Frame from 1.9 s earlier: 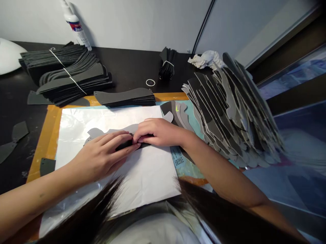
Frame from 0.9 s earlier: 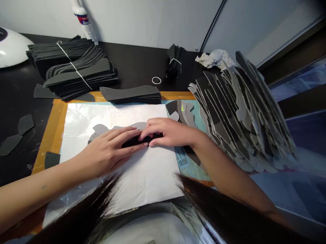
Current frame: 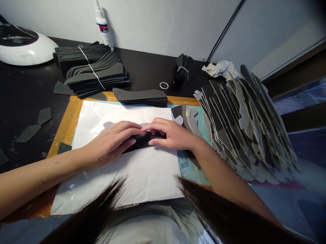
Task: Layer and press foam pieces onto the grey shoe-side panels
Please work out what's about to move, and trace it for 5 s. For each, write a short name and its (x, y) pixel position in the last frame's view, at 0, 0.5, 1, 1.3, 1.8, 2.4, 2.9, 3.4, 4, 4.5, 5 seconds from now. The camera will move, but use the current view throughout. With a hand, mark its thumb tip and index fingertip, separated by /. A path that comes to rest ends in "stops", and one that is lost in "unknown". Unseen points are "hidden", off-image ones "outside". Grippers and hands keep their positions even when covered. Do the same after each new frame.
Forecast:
grey shoe-side panel with black foam layer: (143, 136) (143, 133) (144, 133) (144, 133) (142, 111) (134, 114) (127, 118) (125, 119) (135, 110) stops
left hand: (134, 140)/(145, 134) (140, 149)/(142, 122) (139, 148)/(142, 120) (139, 148)/(142, 120) (120, 118)/(117, 111) (112, 116)/(116, 129) (130, 134)/(128, 127) (126, 134)/(125, 140) (120, 121)/(124, 140) (116, 120)/(117, 139) (110, 116)/(107, 135)
right hand: (149, 144)/(141, 134) (147, 145)/(144, 124) (146, 146)/(148, 125) (149, 134)/(154, 122) (158, 115)/(166, 108) (160, 116)/(161, 114) (156, 121)/(156, 120) (160, 119)/(158, 118) (171, 109)/(167, 111) stops

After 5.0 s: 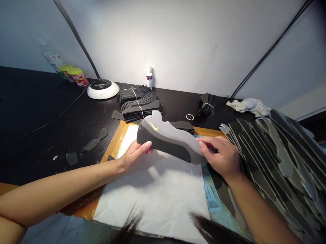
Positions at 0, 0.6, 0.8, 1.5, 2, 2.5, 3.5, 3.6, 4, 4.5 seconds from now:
grey shoe-side panel with black foam layer: (170, 140) (170, 140) (171, 143) (171, 151) (170, 156) (170, 154) (179, 154) (180, 154) (183, 153) (189, 151)
left hand: (152, 141)/(145, 155) (153, 141)/(146, 155) (157, 146)/(149, 160) (146, 142)/(142, 152) (146, 142)/(136, 153) (151, 141)/(150, 149) (160, 157)/(163, 157) unknown
right hand: (201, 141)/(195, 143) (201, 140)/(195, 138) (197, 144)/(191, 132) (197, 146)/(186, 142) (196, 149)/(185, 146) (196, 150)/(185, 146) (172, 162)/(170, 156) (172, 163)/(170, 158) (175, 166)/(166, 160) (175, 168)/(162, 159)

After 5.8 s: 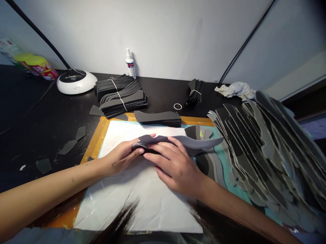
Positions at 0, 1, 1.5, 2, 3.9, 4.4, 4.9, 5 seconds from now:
grey shoe-side panel with black foam layer: (173, 142) (164, 152) (159, 159) hidden hidden hidden hidden hidden
grey shoe-side panel with white lower edge: hidden hidden hidden hidden hidden (34, 149) (127, 171) (126, 169)
left hand: (144, 151)/(155, 137) (143, 137)/(137, 145) unknown
right hand: (157, 164)/(144, 156) (166, 143)/(166, 135) (170, 138)/(169, 136) (178, 179)/(169, 149) unknown

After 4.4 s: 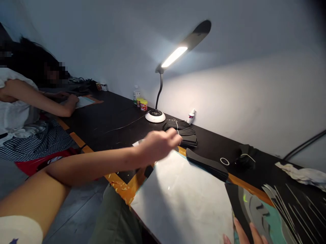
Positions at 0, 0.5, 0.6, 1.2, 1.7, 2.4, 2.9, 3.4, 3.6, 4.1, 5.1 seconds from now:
grey shoe-side panel with white lower edge: (143, 144) (174, 188) (173, 186) (174, 182) (187, 191) (191, 193) (186, 179) (193, 173) (194, 172) (196, 171) (194, 169)
curved black foam strip: (206, 161) (206, 161) (206, 161) (206, 161) (206, 161) (202, 159) (203, 165) (194, 183) (192, 185) (194, 178) (195, 180)
left hand: (167, 143)/(168, 145) (186, 183)/(194, 178) (170, 165)/(177, 157) (164, 162)/(166, 156) (184, 176)/(179, 174) (182, 176)/(182, 174) (185, 165)/(182, 164) (184, 163)/(187, 160) (174, 172)/(183, 164) (181, 163)/(176, 160) (179, 169)/(181, 160)

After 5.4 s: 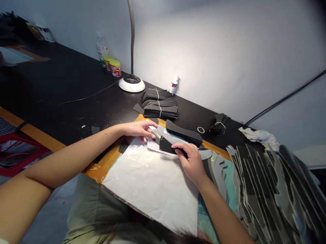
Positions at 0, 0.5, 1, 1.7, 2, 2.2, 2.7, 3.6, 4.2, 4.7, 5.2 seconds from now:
curved black foam strip: (173, 148) (172, 141) (167, 145) (164, 148) stops
left hand: (157, 139)/(160, 130) (157, 137)/(158, 132) (159, 133)/(163, 133) (155, 142)/(156, 142) (154, 142)/(156, 142) (154, 142)/(155, 142) (154, 142)/(155, 142) (152, 139)/(151, 140) (151, 140)/(149, 140) (153, 144)/(149, 141) (152, 149)/(150, 148)
right hand: (178, 149)/(171, 149) (173, 141)/(169, 141) (169, 145)/(163, 148) (165, 147)/(162, 149) stops

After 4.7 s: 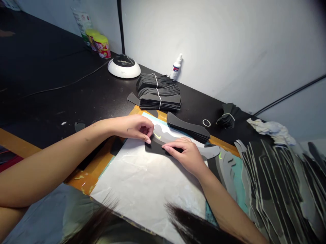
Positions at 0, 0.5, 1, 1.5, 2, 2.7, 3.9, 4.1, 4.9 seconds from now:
curved black foam strip: (162, 149) (163, 150) (163, 150) (163, 151) (163, 151) (164, 151) (168, 150) (169, 151) (173, 151)
left hand: (151, 143)/(146, 140) (150, 148)/(148, 148) (151, 149)/(146, 147) (151, 152)/(148, 148) (150, 154)/(148, 149) (156, 155)/(152, 150) (157, 153)/(164, 152) (157, 150)/(168, 156) (156, 150)/(167, 157)
right hand: (164, 146)/(161, 149) (164, 146)/(162, 149) (164, 147)/(161, 148) (164, 148)/(161, 149) (164, 147)/(161, 149) (164, 149)/(161, 149) (172, 147)/(171, 149) (172, 148)/(171, 149) (180, 146)/(183, 148)

